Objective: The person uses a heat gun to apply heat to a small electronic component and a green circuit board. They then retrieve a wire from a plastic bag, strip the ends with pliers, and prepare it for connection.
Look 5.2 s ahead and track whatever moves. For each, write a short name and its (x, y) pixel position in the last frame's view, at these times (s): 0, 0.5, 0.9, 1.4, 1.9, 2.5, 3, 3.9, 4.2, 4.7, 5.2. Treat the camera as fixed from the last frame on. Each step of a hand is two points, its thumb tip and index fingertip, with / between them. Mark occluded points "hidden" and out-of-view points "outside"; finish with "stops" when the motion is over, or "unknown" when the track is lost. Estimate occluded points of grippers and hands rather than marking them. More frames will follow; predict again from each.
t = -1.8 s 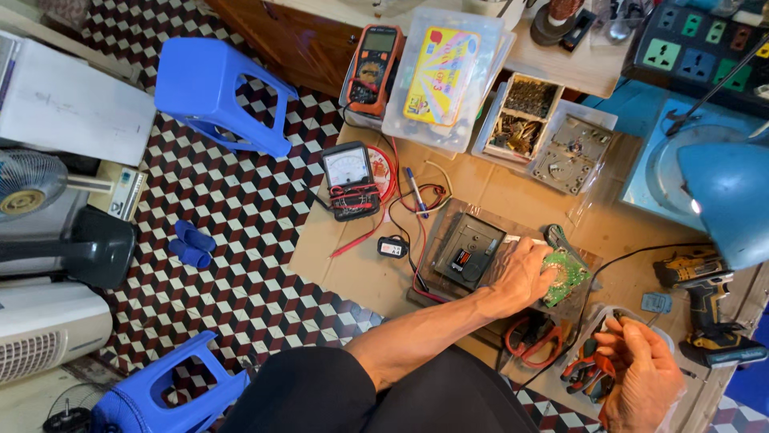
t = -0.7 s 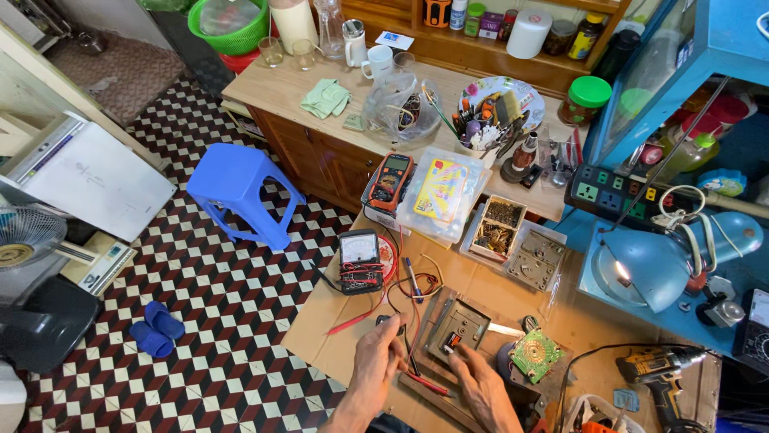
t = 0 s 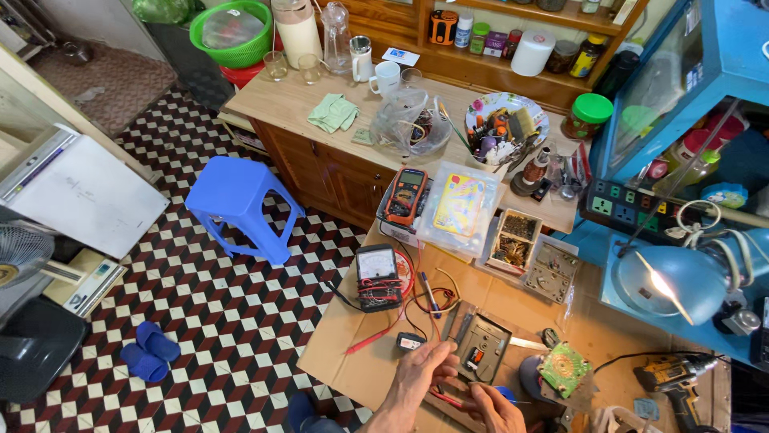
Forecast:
clear plastic bag of wires: (411, 125) (411, 125) (411, 125) (417, 142) (412, 131) (411, 135) (412, 137) (409, 154) (411, 158) (412, 161) (410, 150)
thin green wire: hidden hidden hidden hidden hidden hidden hidden (356, 137) (358, 137) (377, 156) (381, 150)
left hand: (441, 347)/(450, 351) (364, 285)/(375, 290) (389, 245)/(396, 246) (419, 131)/(432, 112) (369, 135)/(372, 135) (364, 128)/(370, 130) (383, 141)/(396, 137) (375, 161)/(387, 150) (377, 164)/(387, 151) (377, 166)/(383, 155) (379, 155)/(389, 140)
right hand: (474, 384)/(467, 382) (395, 339)/(407, 328) (409, 329)/(417, 323) (391, 241)/(393, 240) (402, 155)/(406, 153) (392, 141)/(404, 148) (391, 146)/(397, 150) (343, 146)/(349, 140) (345, 148)/(351, 144) (379, 170)/(379, 175) (381, 162)/(382, 166)

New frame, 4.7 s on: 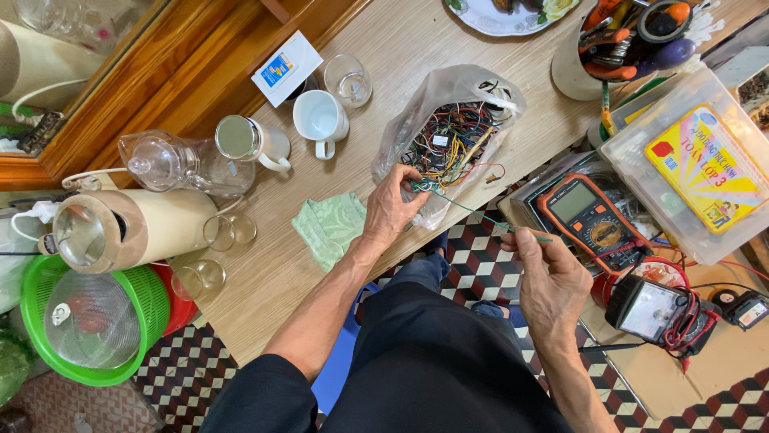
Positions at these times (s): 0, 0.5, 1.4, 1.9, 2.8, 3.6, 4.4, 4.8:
thin green wire: (475, 213) (469, 203) (477, 194) (479, 200) hidden hidden hidden hidden
white and green wire: hidden hidden hidden (441, 112) (413, 109) (581, 150) (740, 352) outside
left hand: (430, 195)/(415, 176) (435, 193)/(424, 164) (464, 94)/(453, 93) (440, 85)/(443, 100) (391, 108)/(412, 123) (436, 102)/(447, 78) (623, 170)/(628, 165) (602, 192)/(599, 188)
right hand: (525, 234)/(516, 231) (508, 222)/(503, 217) (505, 201)/(501, 191) (514, 210)/(507, 200) (465, 203)/(467, 170) (556, 27)/(525, 39) outside/(748, 245) outside

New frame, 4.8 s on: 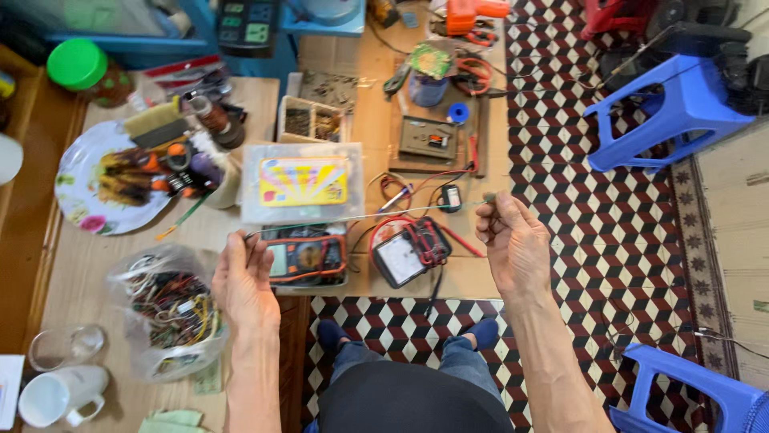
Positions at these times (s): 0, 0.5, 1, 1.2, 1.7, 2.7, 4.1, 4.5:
white and green wire: (373, 215) (568, 245) (607, 187) (616, 174) (593, 126) (476, 54) (448, 73) (441, 63)
left hand: (230, 242)/(238, 239) (542, 273)/(539, 266) (591, 218)/(580, 203) (610, 176)/(602, 175) (602, 110)/(599, 114) (487, 53)/(480, 58) (455, 74)/(447, 77) (449, 61)/(441, 64)
right hand: (510, 197)/(496, 196) (577, 216)/(547, 227) (578, 226)/(572, 247) (592, 215)/(585, 235) (609, 158)/(592, 158) (465, 46)/(472, 57) (448, 62)/(439, 69) (442, 56)/(437, 66)

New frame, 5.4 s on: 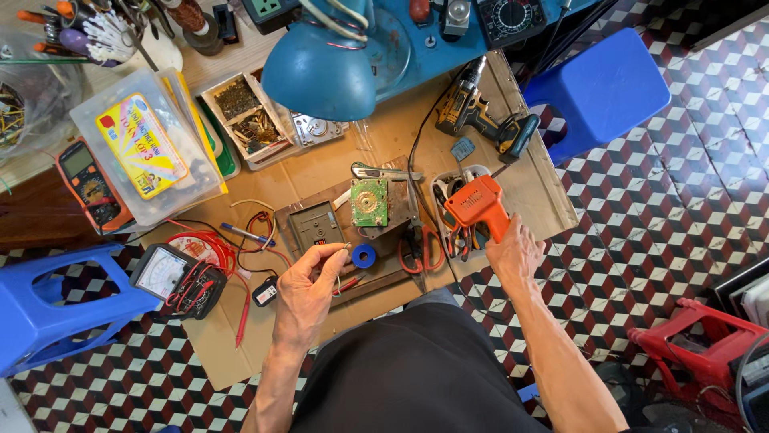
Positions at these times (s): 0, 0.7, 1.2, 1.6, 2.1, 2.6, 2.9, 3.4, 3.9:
orange soldering gun: (479, 206) (539, 202) stops
white and green wire: (340, 267) (355, 267) (363, 263) (339, 239) (256, 197) (221, 195) (182, 191) (158, 165) hidden
left hand: (341, 257)/(345, 252) (349, 254)/(351, 251) (353, 248)/(355, 244) (331, 226)/(333, 222) (243, 198)/(254, 196) (169, 168)/(184, 170) (99, 151)/(117, 152) (110, 141)/(138, 142) (141, 132)/(161, 134)
right hand: (492, 242)/(513, 218) (531, 231)/(561, 214) (455, 235)/(475, 228) (450, 227)/(467, 209) (292, 223)/(285, 212) (242, 211)/(246, 213) (237, 221)/(242, 223) (182, 147)/(200, 146) outside

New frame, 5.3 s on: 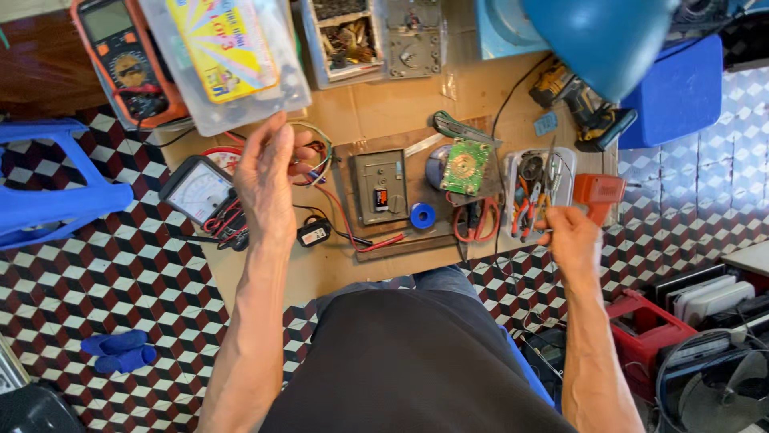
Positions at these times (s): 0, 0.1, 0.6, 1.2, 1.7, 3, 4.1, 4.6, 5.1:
white and green wire: (322, 150) (333, 150) (382, 174) (399, 204) (402, 226) (410, 216) (410, 199) (411, 198) (407, 207)
yellow-handled pliers: hidden hidden hidden hidden hidden (527, 204) (539, 167) (576, 216) (514, 188)
crumpled white rag: hidden hidden hidden hidden hidden (552, 200) (600, 211) (556, 145) (556, 145)
left hand: (284, 133)/(286, 121) (292, 137)/(294, 132) (359, 198)/(351, 184) (376, 229)/(365, 217) (384, 247)/(373, 235) (389, 219)/(384, 208) (390, 201)/(386, 192) (391, 197)/(389, 188) (384, 207)/(382, 198)
right hand: (553, 207)/(544, 211) (541, 219)/(539, 219) (513, 212)/(528, 201) (533, 209)/(540, 202) (503, 223)/(516, 217) (534, 215)/(533, 221) (542, 200)/(547, 205) (585, 232)/(565, 237) (510, 199)/(505, 201)

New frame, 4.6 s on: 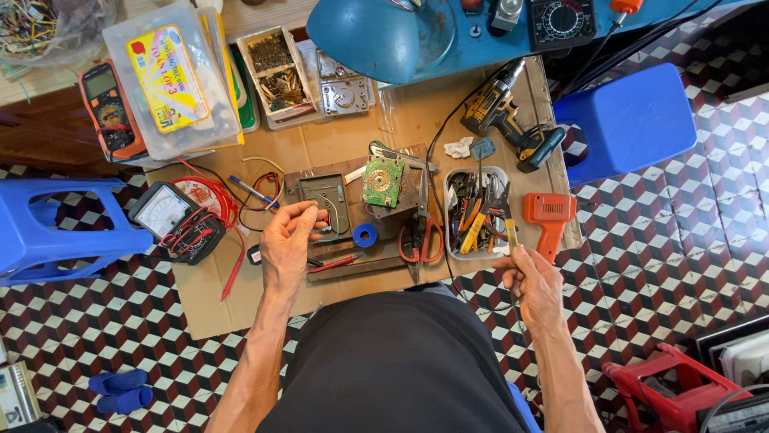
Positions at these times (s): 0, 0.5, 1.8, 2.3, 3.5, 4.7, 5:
white and green wire: (334, 214) (331, 223) (312, 162) (334, 135) (325, 116) (332, 119) (339, 121)
yellow-handled pliers: (511, 232) (459, 211) hidden (448, 167) (351, 141) (362, 147) (364, 147)
left hand: (311, 211)/(315, 206) (306, 220)/(310, 216) (303, 155)/(306, 150) (326, 137)/(332, 139) (321, 121)/(324, 118) (328, 124)/(331, 123) (334, 128)/(337, 131)
right hand: (520, 247)/(505, 255) (456, 222)/(453, 225) (449, 140)/(453, 142) (430, 191)/(431, 180) (343, 148)/(357, 128) (364, 153)/(370, 135) (356, 153)/(367, 148)

